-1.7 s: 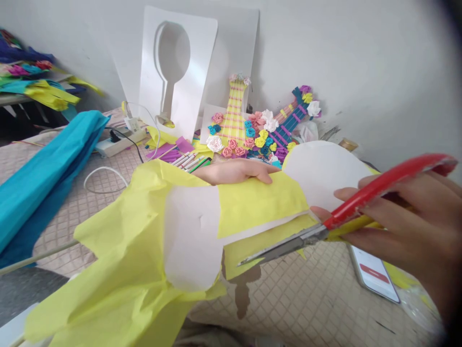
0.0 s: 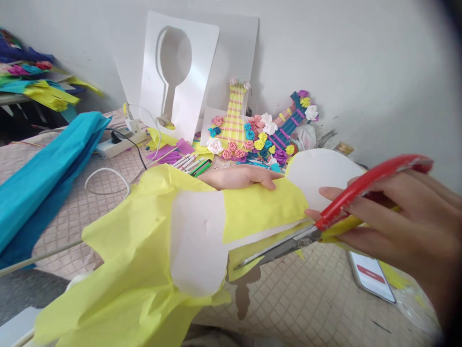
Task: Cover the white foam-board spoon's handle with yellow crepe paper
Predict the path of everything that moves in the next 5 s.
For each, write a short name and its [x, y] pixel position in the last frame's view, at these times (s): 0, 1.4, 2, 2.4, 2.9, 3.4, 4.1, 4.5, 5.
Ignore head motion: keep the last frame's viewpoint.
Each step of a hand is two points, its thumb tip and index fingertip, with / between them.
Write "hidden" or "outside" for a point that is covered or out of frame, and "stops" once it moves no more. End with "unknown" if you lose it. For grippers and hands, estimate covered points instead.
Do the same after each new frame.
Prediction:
white foam-board spoon with yellow crepe paper: [262, 211] [262, 211] [262, 208] [251, 192] [241, 176] [220, 171] [227, 232] [225, 240] [221, 247]
scissors with red and yellow handles: [335, 222] [330, 221] [330, 220] [332, 221] [328, 249] [307, 262] [316, 265] stops
right hand: [322, 213]/[336, 211] [333, 203]/[340, 216] [331, 203]/[334, 216] [339, 208]/[334, 217] [330, 252]/[328, 239] [315, 258]/[312, 247] [245, 231]/[233, 233] [244, 244]/[230, 222] [245, 248]/[232, 231]

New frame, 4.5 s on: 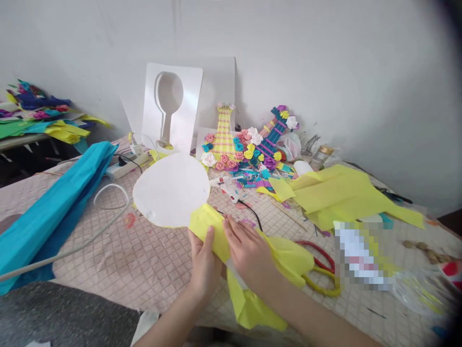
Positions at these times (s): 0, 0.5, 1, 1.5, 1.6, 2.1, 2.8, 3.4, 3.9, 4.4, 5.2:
white foam-board spoon with yellow crepe paper: [217, 236] [214, 242] [220, 252] [220, 256] [220, 255] [211, 249] [188, 243] [232, 205] [231, 217] [235, 220] [238, 226]
white hot glue gun: [228, 189] [228, 189] [228, 189] hidden hidden hidden [227, 182] [280, 181] [276, 192] [275, 190] [270, 202]
left hand: [214, 227]/[204, 213] [217, 228]/[213, 220] [225, 242]/[219, 235] [215, 237]/[223, 232] [213, 235]/[218, 228] [206, 231]/[207, 224] [194, 227]/[187, 218] [234, 185]/[231, 183] [232, 192]/[236, 199] [234, 195]/[235, 196] [234, 200]/[246, 208]
right hand: [234, 239]/[221, 221] [234, 240]/[223, 228] [225, 245]/[220, 212] [223, 260]/[224, 223] [225, 262]/[222, 226] [233, 236]/[227, 239] [226, 188]/[228, 186] [255, 198]/[260, 203] [254, 208]/[256, 210] [254, 207]/[256, 208] [253, 213]/[254, 207]

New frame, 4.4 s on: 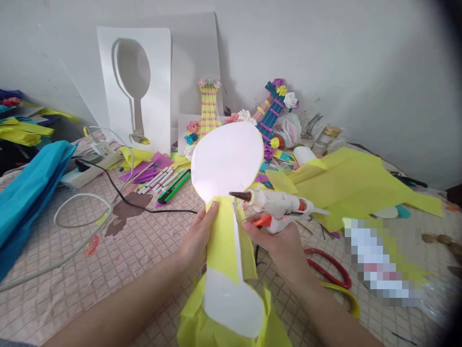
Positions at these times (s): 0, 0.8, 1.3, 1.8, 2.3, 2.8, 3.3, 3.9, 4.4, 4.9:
white foam-board spoon with yellow crepe paper: [223, 237] [227, 244] [208, 236] [205, 235] [208, 244] [210, 248] [211, 249] [212, 248] [210, 247] [207, 242]
white hot glue gun: [274, 204] [269, 221] [279, 223] [289, 226] [300, 228] [299, 225] [293, 224] [294, 224] [294, 228] [292, 235]
left hand: [220, 205]/[223, 204] [222, 210]/[238, 217] [208, 199]/[218, 211] [206, 195]/[214, 208] [212, 198]/[221, 210] [212, 202]/[222, 215] [213, 202]/[221, 214] [213, 203]/[221, 212] [211, 200]/[219, 215] [208, 198]/[217, 212]

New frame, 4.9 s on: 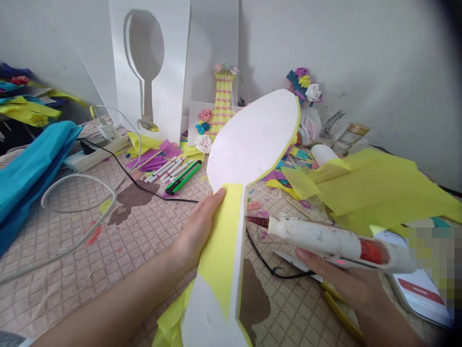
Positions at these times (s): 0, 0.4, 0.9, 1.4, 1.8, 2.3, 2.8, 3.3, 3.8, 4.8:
white foam-board spoon with yellow crepe paper: [224, 241] [222, 236] [220, 233] [219, 230] [219, 227] [218, 227] [213, 221] [197, 209] [190, 206] [204, 219]
white hot glue gun: [323, 241] [321, 249] [319, 263] [318, 274] [320, 284] [332, 279] [369, 191] [259, 186] [234, 187] [241, 203]
flat wooden stick: [307, 217] [307, 217] [307, 217] [307, 217] [307, 217] [307, 217] [307, 217] [307, 217] [307, 217] [315, 205]
left hand: [226, 190]/[234, 208] [224, 188]/[233, 204] [222, 187]/[231, 203] [220, 186]/[230, 200] [220, 186]/[230, 202] [219, 185]/[230, 200] [211, 180]/[226, 192] [195, 168]/[211, 178] [184, 166]/[204, 175] [199, 172]/[216, 177]
right hand: [297, 251]/[299, 242] [297, 256]/[313, 276] [294, 263]/[311, 278] [295, 272]/[325, 286] [301, 285]/[322, 297] [302, 280]/[309, 290] [324, 201]/[316, 197] [250, 184]/[247, 185] [232, 187]/[233, 185] [321, 209]/[316, 212]

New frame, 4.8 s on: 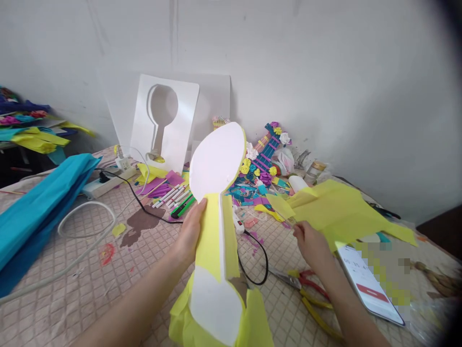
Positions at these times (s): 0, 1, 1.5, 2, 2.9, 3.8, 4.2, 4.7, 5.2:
white foam-board spoon with yellow crepe paper: [211, 234] [214, 239] [216, 241] [222, 243] [215, 241] [216, 240] [209, 235] [205, 234] [209, 243]
flat wooden stick: [292, 225] [229, 227] hidden hidden [239, 217] [234, 265] [239, 260] [212, 263] [220, 270]
left hand: [208, 199]/[218, 203] [211, 204]/[231, 216] [214, 207]/[233, 218] [216, 208]/[227, 217] [218, 209]/[222, 216] [227, 215]/[227, 219] [226, 222]/[224, 218] [226, 224]/[224, 219] [229, 220]/[228, 224]
right hand: [296, 227]/[293, 230] [240, 235]/[236, 236] [240, 236]/[238, 238] [243, 245]/[244, 245] [255, 243]/[254, 236] [252, 263]/[256, 264] [238, 278]/[231, 267] [233, 271]/[229, 274] [241, 274]/[235, 275]

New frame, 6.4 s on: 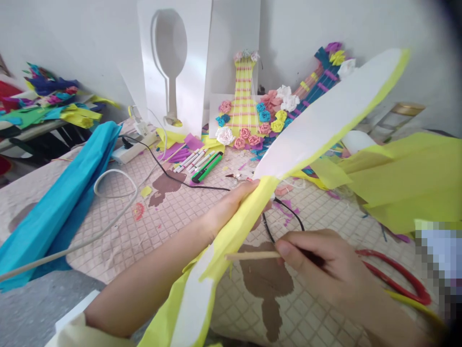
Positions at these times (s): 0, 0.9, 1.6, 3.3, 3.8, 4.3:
flat wooden stick: [256, 255] [264, 240] [267, 228] [273, 214] [269, 216] [249, 242]
left hand: [261, 180]/[271, 196] [256, 180]/[263, 198] [255, 177]/[257, 195] [255, 178]/[254, 198] [255, 177]/[260, 201] unknown
right hand: [277, 249]/[295, 278] [280, 244]/[312, 271] [283, 234]/[316, 262] [291, 223]/[315, 253] [287, 227]/[308, 257] [272, 246]/[281, 269]

